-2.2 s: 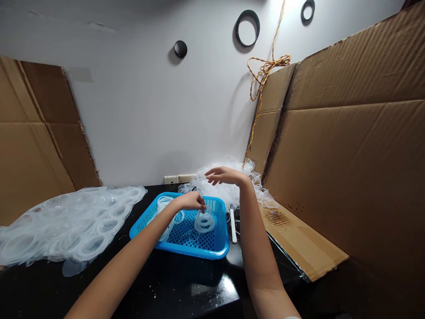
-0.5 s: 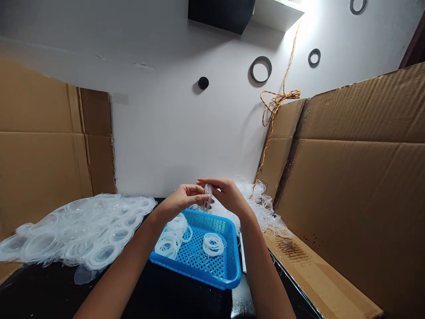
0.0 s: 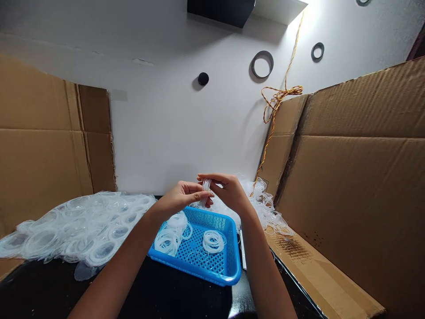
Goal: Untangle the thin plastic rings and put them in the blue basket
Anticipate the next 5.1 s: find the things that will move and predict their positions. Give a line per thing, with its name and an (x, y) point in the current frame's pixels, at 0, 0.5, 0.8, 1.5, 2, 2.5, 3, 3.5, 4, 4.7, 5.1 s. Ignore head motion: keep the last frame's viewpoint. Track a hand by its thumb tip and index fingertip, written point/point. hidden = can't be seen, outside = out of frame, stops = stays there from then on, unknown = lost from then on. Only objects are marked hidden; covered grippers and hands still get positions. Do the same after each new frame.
bundle of translucent plastic rings: (205, 192) (200, 196) (202, 198) (204, 202) (198, 200) (192, 210) (193, 217) stops
left hand: (211, 194)/(212, 203) (206, 195)/(209, 202) (202, 204)/(210, 210) (198, 209)/(210, 216) (184, 204)/(192, 213) (170, 211)/(180, 225) (179, 213)/(188, 232) (185, 217)/(178, 234) (182, 220)/(178, 231) (189, 221)/(193, 227) (192, 218)/(194, 227)
right hand: (207, 181)/(196, 178) (202, 186)/(190, 180) (204, 183)/(192, 179) (205, 188)/(190, 183) (203, 195)/(193, 180) (210, 194)/(196, 181) (205, 205)/(186, 189) (199, 211)/(182, 199) (200, 207)/(186, 195) (195, 204)/(180, 193) (206, 203)/(182, 190)

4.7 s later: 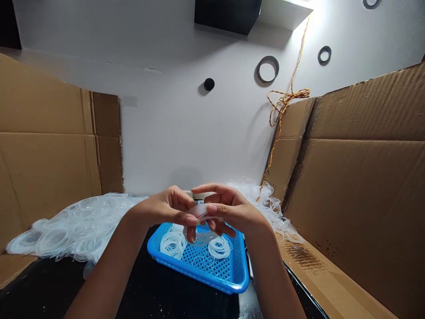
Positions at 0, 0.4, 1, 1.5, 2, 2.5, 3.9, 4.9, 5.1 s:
bundle of translucent plastic rings: (201, 220) (203, 221) (204, 226) (207, 217) (208, 213) (206, 220) (211, 218) (210, 215) (209, 213)
left hand: (198, 222)/(202, 229) (201, 220)/(203, 229) (201, 219)/(206, 227) (199, 215)/(202, 227) (197, 221)/(205, 226) (197, 210)/(203, 230) (201, 223)/(202, 232) (201, 216)/(205, 229) (199, 204)/(202, 222)
right hand: (204, 206)/(189, 194) (215, 204)/(191, 191) (218, 207)/(194, 192) (222, 202)/(197, 184) (225, 204)/(205, 181) (219, 205)/(199, 185) (221, 199)/(202, 184) (223, 199)/(207, 184) (224, 199)/(210, 184)

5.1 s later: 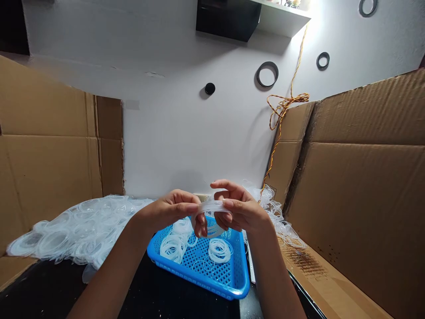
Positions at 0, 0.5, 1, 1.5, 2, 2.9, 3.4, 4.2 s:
bundle of translucent plastic rings: (209, 215) (212, 213) (212, 217) (210, 219) (206, 221) (204, 224) stops
left hand: (199, 207)/(202, 224) (201, 209)/(202, 224) (202, 216)/(195, 228) (202, 217)/(199, 226) (203, 218)/(197, 229) (202, 218)/(202, 225) (202, 219)/(199, 228) (207, 213)/(203, 223)
right hand: (224, 201)/(210, 186) (220, 200)/(204, 187) (220, 207)/(206, 194) (220, 211)/(205, 197) (215, 210)/(203, 197) (213, 215)/(210, 213) (216, 213)/(211, 217) (214, 208)/(211, 210)

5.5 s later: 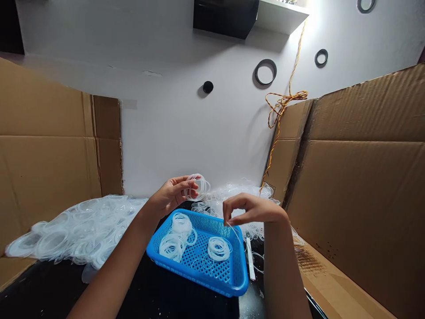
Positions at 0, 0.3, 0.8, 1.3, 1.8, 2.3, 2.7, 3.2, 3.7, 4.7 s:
bundle of translucent plastic rings: (197, 187) (198, 194) (199, 207) (205, 211) (212, 215) (207, 217) (204, 212) (205, 212) stops
left hand: (197, 181)/(201, 179) (197, 187)/(204, 185) (198, 198)/(203, 201) (189, 205)/(206, 192) (200, 209)/(200, 221) (197, 209)/(194, 222) (197, 193)/(194, 208) (199, 197)/(198, 210) (197, 200)/(203, 210) (198, 197)/(204, 204)
right hand: (227, 232)/(226, 231) (224, 200)/(225, 202) (212, 201)/(202, 216) (223, 221)/(223, 224) (226, 226)/(223, 224) (218, 217)/(218, 228) (216, 213)/(209, 227) (215, 213)/(217, 227) (219, 202)/(215, 218) (220, 200)/(216, 219)

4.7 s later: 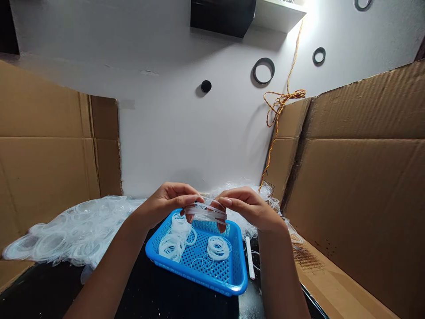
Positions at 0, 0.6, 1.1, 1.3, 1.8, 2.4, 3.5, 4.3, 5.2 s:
bundle of translucent plastic rings: (207, 211) (208, 209) (206, 206) (207, 201) (205, 203) (209, 201) (205, 203) (199, 211) (207, 197)
left hand: (196, 197)/(202, 203) (198, 204)/(205, 202) (194, 197)/(202, 193) (193, 202)/(197, 188) (206, 200)/(210, 187) (207, 212)/(212, 200) (201, 208)/(208, 190) (201, 212)/(209, 189) (204, 216)/(214, 196)
right hand: (219, 199)/(215, 219) (215, 205)/(215, 214) (213, 217)/(210, 215) (214, 196)/(207, 193) (204, 204)/(199, 180) (209, 189)/(197, 186) (209, 191)/(200, 186) (200, 199)/(187, 192) (211, 187)/(199, 181)

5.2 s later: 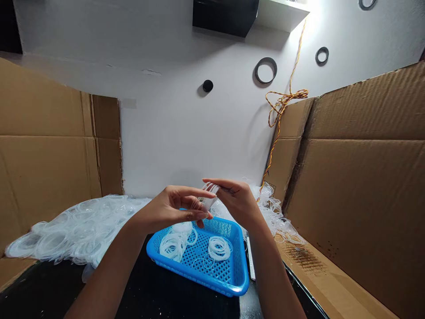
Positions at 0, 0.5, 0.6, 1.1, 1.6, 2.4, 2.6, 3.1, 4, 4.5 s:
bundle of translucent plastic rings: (209, 198) (201, 209) (204, 204) (202, 208) (204, 207) (204, 204) (205, 203) (210, 194) (205, 201) (202, 196)
left hand: (206, 216)/(216, 196) (205, 212)/(214, 205) (204, 217)/(215, 206) (208, 221)/(217, 198) (209, 229)/(219, 198) (206, 223)/(217, 189) (206, 219)/(216, 190) (207, 208)/(209, 181) (203, 201)/(210, 178) (185, 185)/(197, 165)
right hand: (213, 187)/(201, 182) (207, 199)/(191, 191) (209, 195)/(193, 188) (200, 202)/(190, 194) (203, 197)/(192, 195) (203, 192)/(193, 187) (206, 189)/(195, 187) (214, 182)/(204, 177) (195, 213)/(193, 222) (194, 207)/(189, 217)

